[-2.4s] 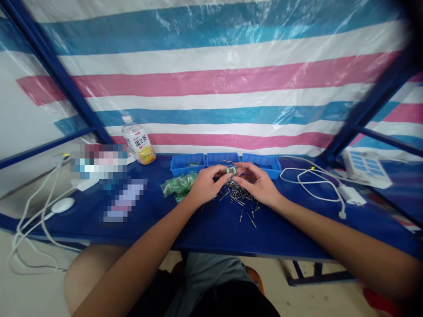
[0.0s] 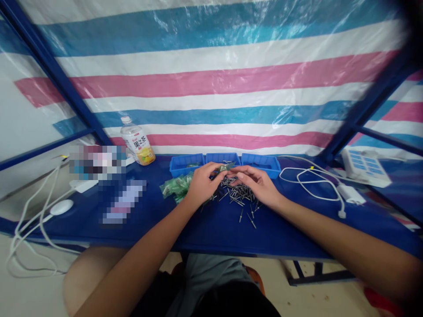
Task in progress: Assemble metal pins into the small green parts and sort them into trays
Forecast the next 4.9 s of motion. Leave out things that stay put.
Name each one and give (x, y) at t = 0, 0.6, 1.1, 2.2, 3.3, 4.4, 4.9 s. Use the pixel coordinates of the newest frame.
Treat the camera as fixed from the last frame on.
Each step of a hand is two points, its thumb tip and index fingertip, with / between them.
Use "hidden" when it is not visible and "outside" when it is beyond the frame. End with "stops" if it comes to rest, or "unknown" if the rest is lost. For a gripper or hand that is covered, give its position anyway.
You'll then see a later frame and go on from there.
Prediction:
small green plastic bag: (225, 167) hidden hidden (192, 166) stops
left hand: (226, 173)/(227, 168) (190, 165)/(194, 161) (198, 164)/(193, 170) (231, 181)/(235, 177) (229, 177)/(236, 171) (228, 178)/(229, 168) (231, 180)/(233, 166)
right hand: (240, 175)/(232, 171) (231, 189)/(226, 183) (233, 189)/(228, 187) (238, 179)/(236, 174) (235, 182)/(233, 177) (235, 181)/(233, 180) (232, 185)/(229, 186)

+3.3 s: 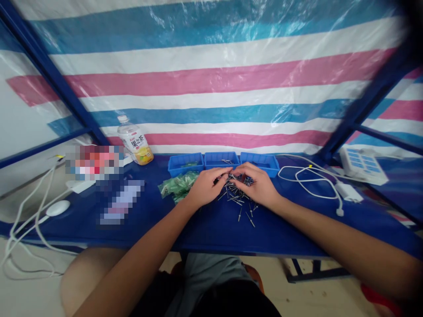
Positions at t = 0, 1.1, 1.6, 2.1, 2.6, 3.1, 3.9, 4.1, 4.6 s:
left hand: (228, 176)/(234, 171) (227, 177)/(228, 167) (230, 180)/(231, 165) (233, 179)/(235, 176) (234, 181)/(234, 178) (234, 183)/(236, 182) (232, 179)/(232, 178) stops
right hand: (234, 181)/(231, 176) (233, 180)/(231, 179) (231, 185)/(228, 185) (233, 181)/(232, 188) (233, 182)/(237, 192) (233, 184)/(229, 186) (232, 185)/(234, 192) (232, 183)/(232, 188) (233, 181)/(230, 186)

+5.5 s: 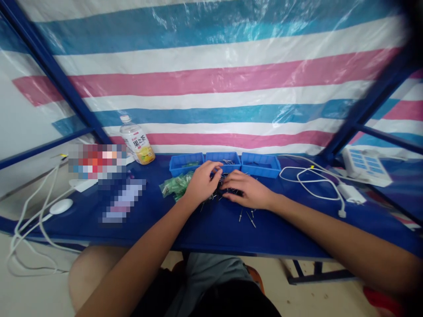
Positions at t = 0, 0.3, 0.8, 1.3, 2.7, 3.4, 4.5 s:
thin metal pin: hidden hidden hidden (230, 175) (230, 178) (235, 177) (247, 165)
left hand: (222, 171)/(225, 167) (221, 172)/(225, 168) (223, 174)/(227, 171) (226, 178)/(236, 172) (228, 178)/(231, 176) (234, 180)/(238, 175) (230, 180)/(235, 175)
right hand: (226, 197)/(222, 193) (225, 200)/(219, 199) (227, 192)/(223, 192) (236, 180)/(232, 177) (233, 181)/(233, 180) (235, 181)/(234, 188) (248, 159)/(244, 169)

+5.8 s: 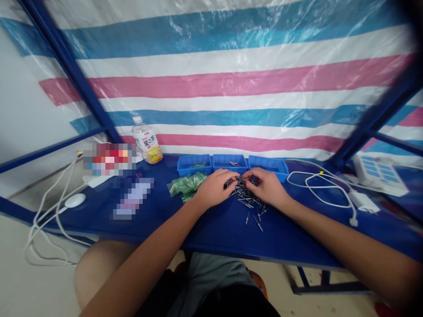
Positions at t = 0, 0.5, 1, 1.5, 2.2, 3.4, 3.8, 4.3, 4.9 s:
left hand: (236, 183)/(241, 177) (234, 177)/(239, 172) (235, 185)/(234, 184) (241, 184)/(239, 175) (239, 180)/(241, 181) (241, 184)/(243, 181) (234, 176)/(237, 175) (234, 182)/(238, 183) (234, 181)/(237, 182)
right hand: (247, 181)/(243, 180) (241, 185)/(240, 182) (243, 184)/(238, 182) (239, 189)/(237, 190) (242, 184)/(239, 187) (241, 186)/(241, 194) (247, 174)/(241, 177) (240, 177)/(240, 181) (243, 188)/(236, 188)

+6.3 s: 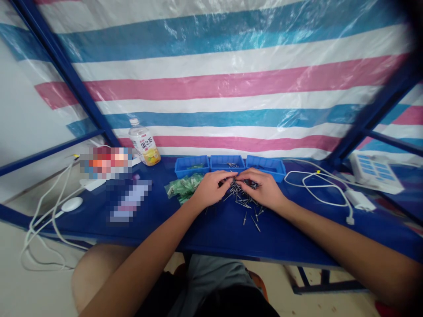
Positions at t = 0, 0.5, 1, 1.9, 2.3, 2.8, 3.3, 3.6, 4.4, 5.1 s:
thin metal pin: (235, 177) (238, 178) (239, 177) (238, 182) (237, 177) (237, 180) (238, 177) (235, 167) hidden hidden
left hand: (232, 180)/(240, 175) (234, 182)/(241, 177) (236, 182)/(240, 181) (238, 185)/(241, 184) (236, 179)/(237, 180) (238, 184)/(240, 182) (235, 178)/(237, 173) (232, 175)/(234, 178) (231, 176)/(232, 179) (231, 181)/(239, 175)
right hand: (241, 184)/(236, 181) (239, 183)/(238, 180) (241, 180)/(238, 185) (239, 186)/(235, 187) (239, 186)/(241, 195) (240, 185)/(239, 192) (239, 180)/(237, 189) (237, 168)/(236, 179) (241, 189)/(237, 189) (242, 181)/(239, 178)

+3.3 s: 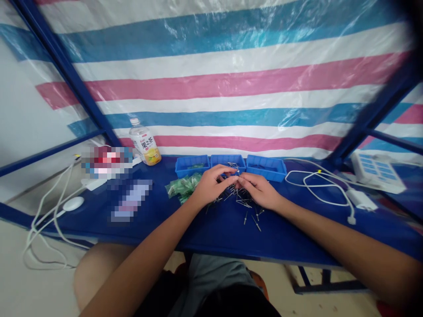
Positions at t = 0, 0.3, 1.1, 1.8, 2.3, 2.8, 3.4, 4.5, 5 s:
thin metal pin: (238, 176) (235, 166) hidden hidden hidden hidden hidden hidden hidden
left hand: (235, 177)/(237, 173) (232, 175)/(234, 177) (231, 176)/(232, 178) (231, 180)/(239, 175) (232, 179)/(237, 175) (230, 182)/(229, 183) (233, 180)/(236, 179) (236, 185)/(242, 185) (237, 181)/(237, 182)
right hand: (239, 180)/(237, 188) (236, 167)/(236, 179) (241, 188)/(237, 189) (242, 181)/(239, 177) (241, 184)/(236, 181) (240, 184)/(236, 175) (238, 185)/(237, 184) (240, 185)/(236, 188) (237, 188)/(238, 196)

